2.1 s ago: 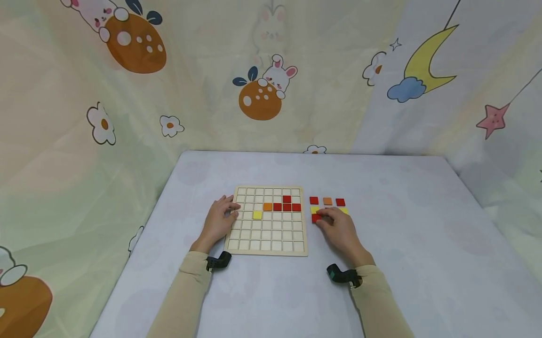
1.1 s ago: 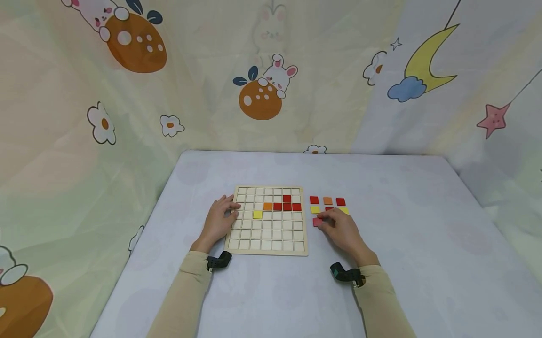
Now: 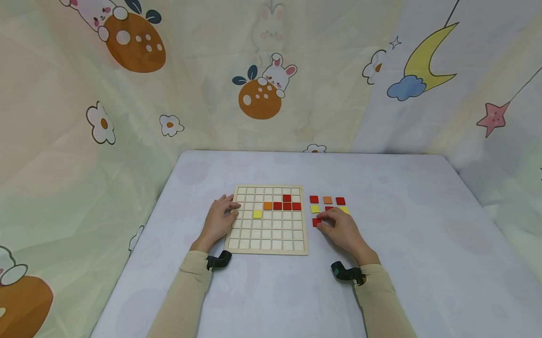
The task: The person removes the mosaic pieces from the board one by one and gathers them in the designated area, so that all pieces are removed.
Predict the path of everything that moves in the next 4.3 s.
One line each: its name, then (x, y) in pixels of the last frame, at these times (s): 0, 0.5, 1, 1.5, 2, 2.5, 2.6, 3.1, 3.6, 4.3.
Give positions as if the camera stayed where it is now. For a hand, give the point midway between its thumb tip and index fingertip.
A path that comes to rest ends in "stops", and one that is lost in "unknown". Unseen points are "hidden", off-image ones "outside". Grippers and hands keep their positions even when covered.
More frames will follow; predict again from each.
right hand: (319, 223) (322, 217) (312, 219) (296, 223) (286, 228) (274, 224) (272, 223) (265, 219) (261, 215) (260, 215)

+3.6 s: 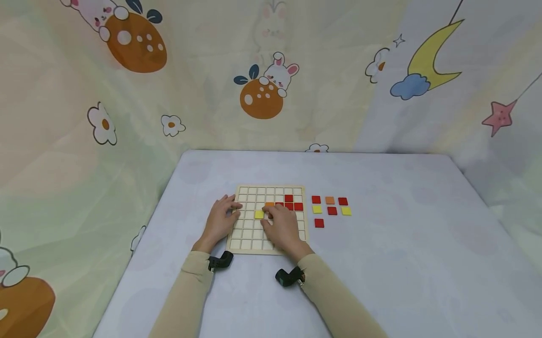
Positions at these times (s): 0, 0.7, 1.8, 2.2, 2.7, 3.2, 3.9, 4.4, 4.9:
yellow square tile: (259, 214) (259, 214) (259, 215) (256, 222) stops
right hand: (263, 215) (262, 216) (260, 214) (262, 215) (256, 222) stops

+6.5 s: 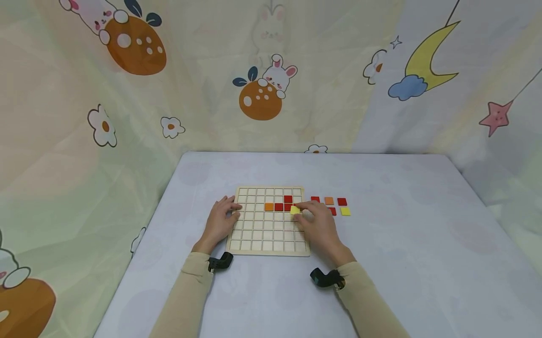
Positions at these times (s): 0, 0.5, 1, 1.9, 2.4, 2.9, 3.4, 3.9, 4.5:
yellow square tile: (295, 210) (307, 211) (317, 214) (330, 219) (333, 221) (334, 222) (334, 223) (333, 224) hidden
right hand: (296, 212) (309, 213) (320, 216) (334, 221) (337, 224) (337, 224) (337, 225) (339, 219) (323, 215)

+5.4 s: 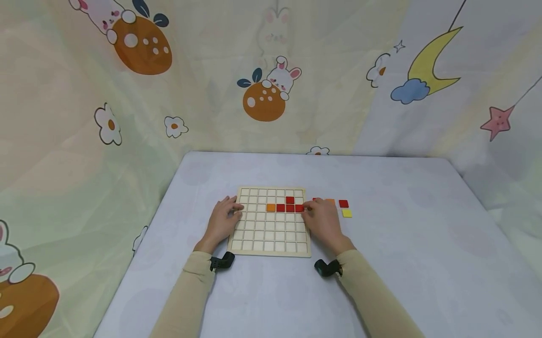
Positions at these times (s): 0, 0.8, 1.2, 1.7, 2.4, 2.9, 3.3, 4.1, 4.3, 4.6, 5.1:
red square tile: (300, 208) (300, 209) (299, 209) (300, 209) (312, 212) (325, 215) (335, 215) (345, 219) (346, 220) (349, 221) (350, 223)
right hand: (305, 210) (303, 209) (302, 209) (301, 209) (314, 213) (327, 215) (337, 216) (348, 221) (350, 222) (354, 222) (355, 225)

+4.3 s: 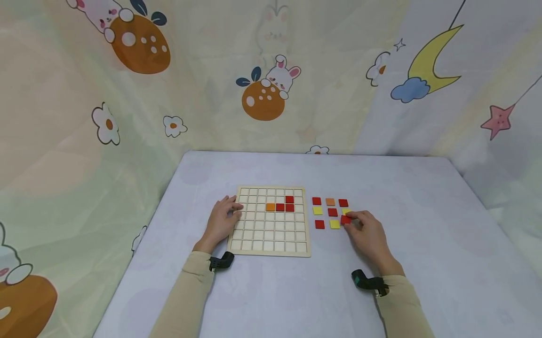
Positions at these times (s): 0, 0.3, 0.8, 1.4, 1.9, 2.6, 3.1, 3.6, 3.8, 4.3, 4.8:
right hand: (350, 221) (354, 222) (354, 225) (354, 226) (354, 225) (357, 219) (354, 216) (346, 214) (337, 214) (319, 217) (302, 219)

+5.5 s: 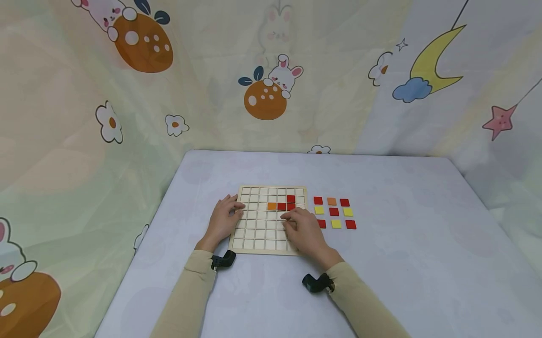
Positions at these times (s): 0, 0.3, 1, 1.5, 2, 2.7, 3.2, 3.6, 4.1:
right hand: (284, 222) (281, 220) (278, 214) (275, 210) (273, 207) stops

